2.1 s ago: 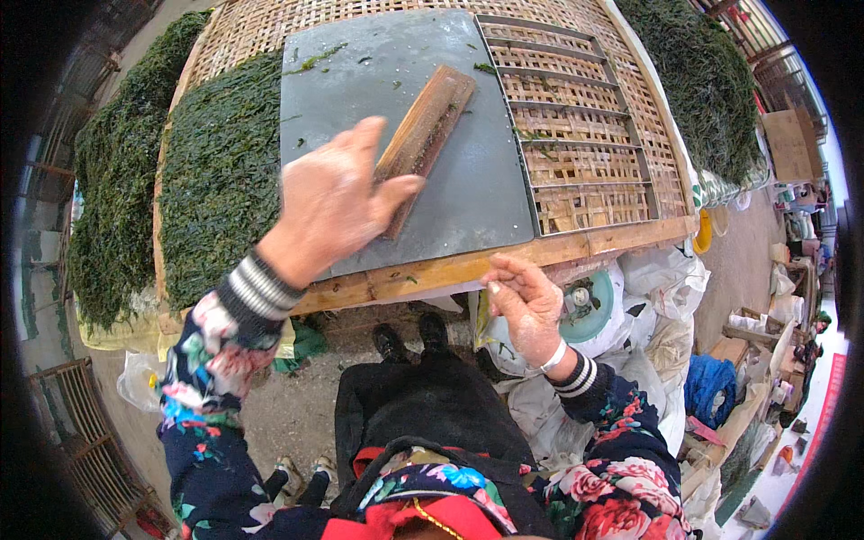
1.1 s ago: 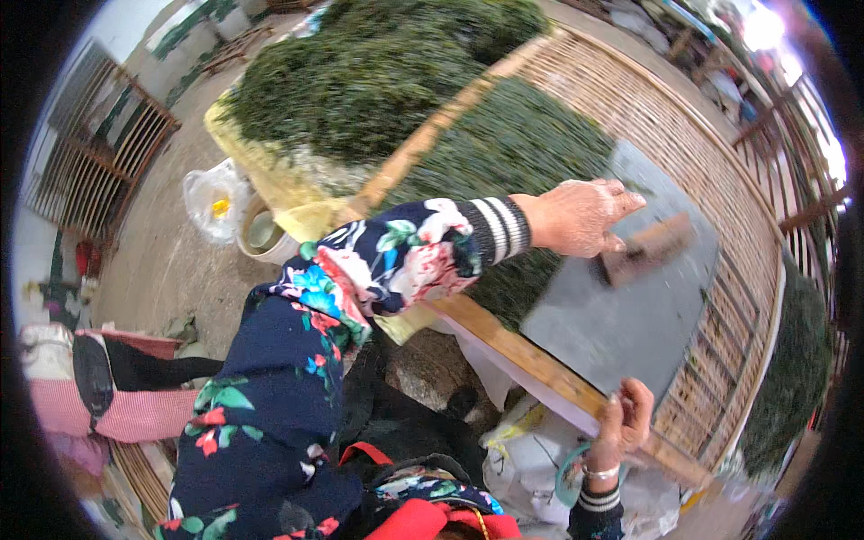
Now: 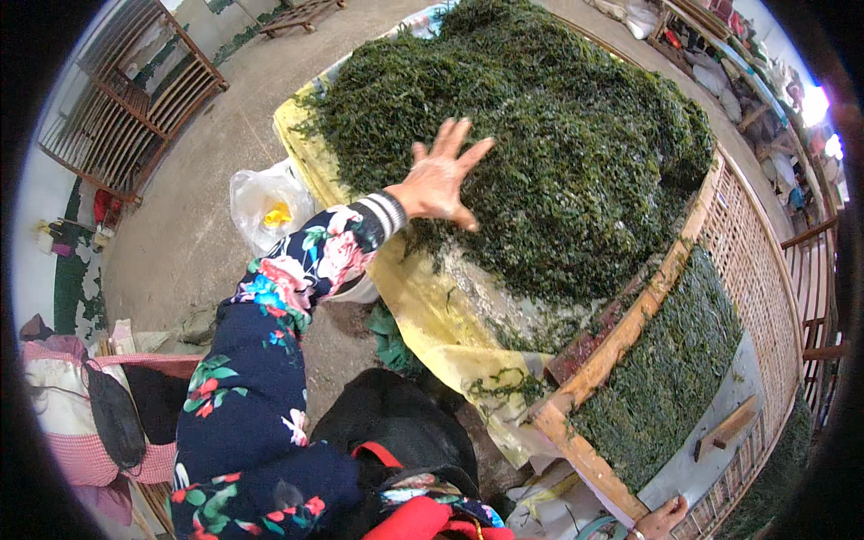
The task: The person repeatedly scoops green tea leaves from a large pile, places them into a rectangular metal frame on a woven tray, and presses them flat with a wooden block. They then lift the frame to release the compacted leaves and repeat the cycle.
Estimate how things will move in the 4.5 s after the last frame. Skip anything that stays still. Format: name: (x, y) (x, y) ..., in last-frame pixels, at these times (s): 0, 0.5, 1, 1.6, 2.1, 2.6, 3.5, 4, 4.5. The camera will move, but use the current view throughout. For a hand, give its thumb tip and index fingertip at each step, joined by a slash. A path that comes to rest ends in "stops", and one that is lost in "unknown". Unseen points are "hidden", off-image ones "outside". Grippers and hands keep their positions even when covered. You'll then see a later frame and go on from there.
bunch of green leafy strands: (405, 94) (405, 94) (413, 81) (409, 81) (357, 31) outside outside outside outside
left hand: (469, 227)/(489, 140) (401, 118)/(405, 61) (394, 97)/(398, 57) (393, 101)/(391, 61) outside unknown
right hand: (676, 499)/(682, 499) (677, 511)/(682, 516) (672, 519)/(678, 523) (670, 512)/(676, 517) (674, 506)/(682, 509) (678, 500)/(689, 503) (331, 23)/outside (436, 181)/(451, 149) outside/(357, 2)

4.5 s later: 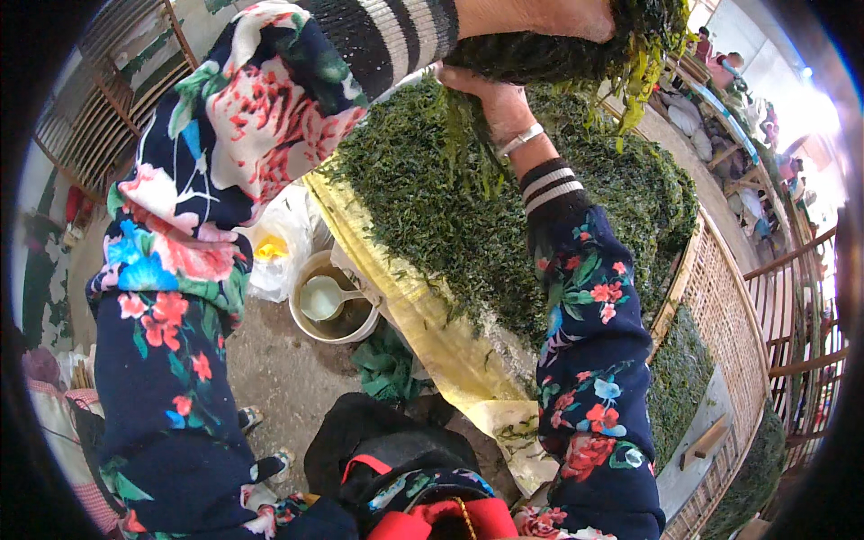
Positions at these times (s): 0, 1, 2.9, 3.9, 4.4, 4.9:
bunch of green leafy strands: (567, 57) (435, 145) outside (527, 85) (583, 90) (664, 79)
left hand: (606, 3)/outside (381, 154)/(362, 132) (401, 188)/(371, 143) (359, 176)/(358, 164) (554, 164)/(548, 179) (464, 205)/(461, 214)
right hand: (455, 54)/(439, 56) (472, 102)/(485, 102) unknown

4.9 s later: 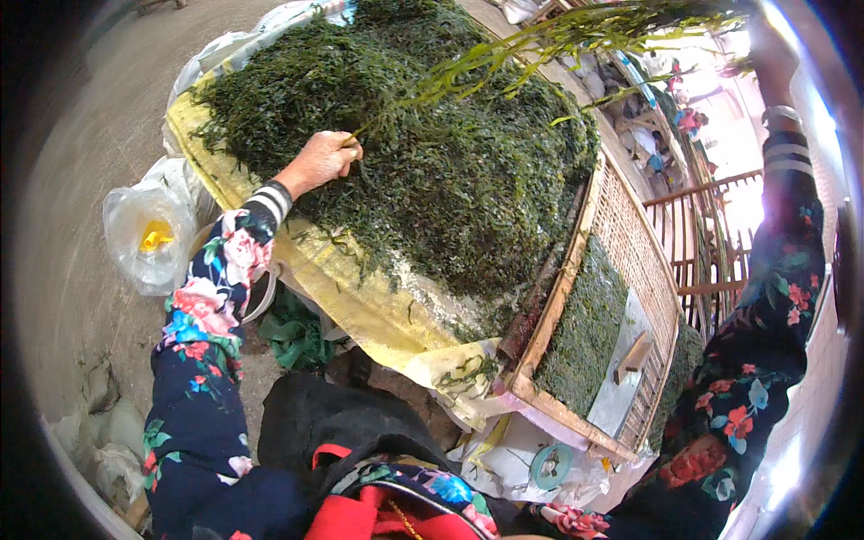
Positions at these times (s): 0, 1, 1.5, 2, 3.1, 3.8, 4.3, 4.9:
wooden pressing block: (633, 355) (633, 355) (633, 355) (633, 355) (689, 329) (682, 319) stops
bunch of green leafy strands: (594, 30) (691, 235) (678, 316) (639, 373) (612, 400) (628, 405) (659, 328) (660, 337)
left hand: (361, 150)/(358, 159) (331, 173)/(355, 153) (650, 348)/(664, 305) (616, 363)/(613, 362) (679, 314)/(683, 306) (657, 411)/(660, 397) (640, 320)/(637, 315) (638, 355)/(655, 330)

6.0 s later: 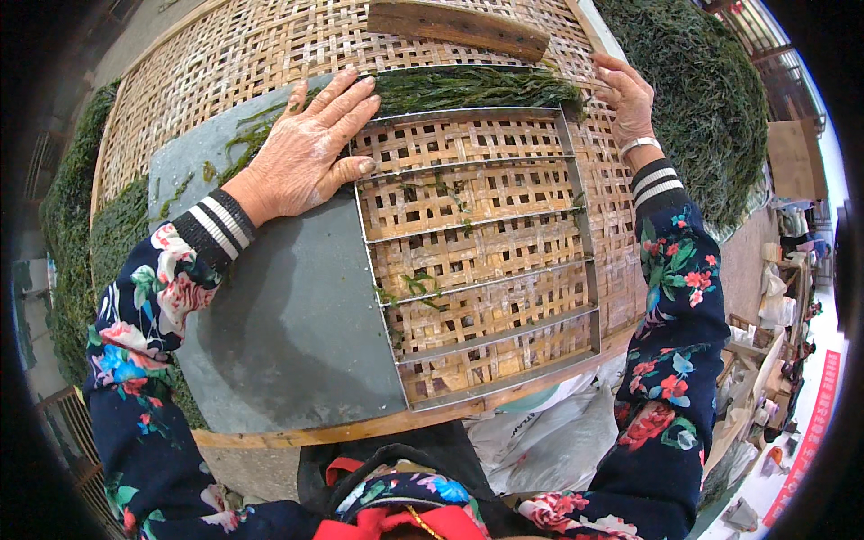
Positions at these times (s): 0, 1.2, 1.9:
right hand: (599, 68)/(586, 55) (437, 235)/(448, 151) (442, 251)/(456, 172)

